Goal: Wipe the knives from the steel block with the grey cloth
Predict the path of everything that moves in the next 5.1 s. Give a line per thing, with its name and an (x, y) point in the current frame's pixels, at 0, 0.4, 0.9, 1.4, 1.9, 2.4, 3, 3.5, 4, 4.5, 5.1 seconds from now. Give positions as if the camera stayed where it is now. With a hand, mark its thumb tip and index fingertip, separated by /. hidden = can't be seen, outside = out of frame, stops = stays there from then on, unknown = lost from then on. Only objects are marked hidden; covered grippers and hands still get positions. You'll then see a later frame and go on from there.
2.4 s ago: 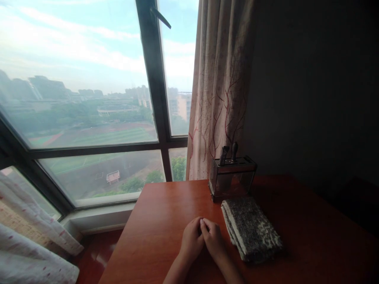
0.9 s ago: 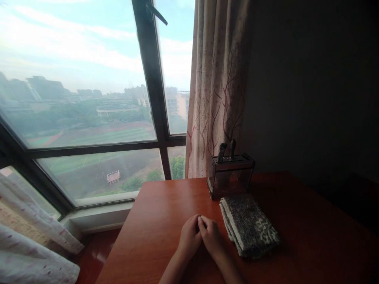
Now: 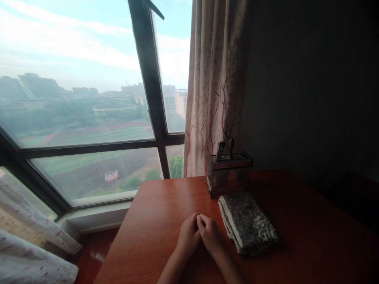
right hand: (198, 216)/(197, 228) (198, 216)/(197, 228) (198, 216)/(197, 228) (198, 216)/(198, 227) (198, 216)/(198, 228) (198, 216)/(198, 227) (198, 217)/(198, 227) (198, 216)/(197, 228) (198, 217)/(197, 228) (202, 221)/(201, 232) (252, 212)/(246, 204)

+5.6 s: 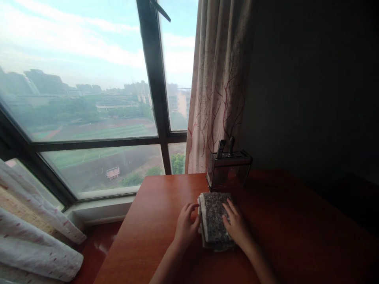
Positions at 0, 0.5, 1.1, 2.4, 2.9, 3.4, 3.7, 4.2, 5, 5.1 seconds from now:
folded grey patterned cloth: (218, 220) (181, 226) (151, 222) (144, 220) stops
steel knife block with knives: (229, 171) (229, 171) (229, 171) (230, 170) (200, 171) (167, 172) (162, 171) stops
left hand: (198, 215)/(201, 208) (189, 218)/(190, 205) (161, 218)/(163, 201) (222, 177)/(212, 159) (189, 173)/(181, 159) (153, 172)/(146, 160) (147, 172)/(142, 160) (148, 178)/(141, 174) (200, 210)/(198, 216) (200, 210)/(198, 215)
right hand: (225, 215)/(222, 204) (195, 225)/(191, 209) (209, 224)/(205, 210) (247, 166)/(249, 158) (219, 170)/(219, 158) (184, 174)/(184, 159) (176, 173)/(179, 159) (193, 179)/(194, 177) (202, 210)/(203, 213) (202, 210)/(203, 213)

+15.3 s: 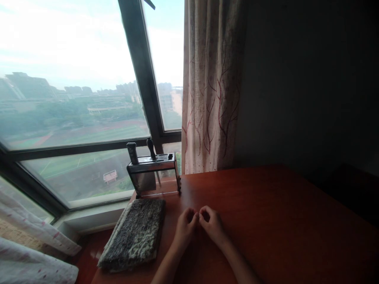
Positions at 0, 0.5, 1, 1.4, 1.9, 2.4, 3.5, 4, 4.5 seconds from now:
folded grey patterned cloth: (134, 234) (134, 234) (134, 234) (134, 234) (134, 234) (134, 234) (134, 234) (134, 234) (164, 232)
left hand: (199, 213)/(198, 217) (200, 214)/(199, 218) (200, 214)/(199, 218) (197, 214)/(195, 219) (198, 215)/(200, 219) (199, 216)/(201, 219) (188, 219)/(192, 216) (142, 221)/(145, 207) (177, 224)/(175, 210)

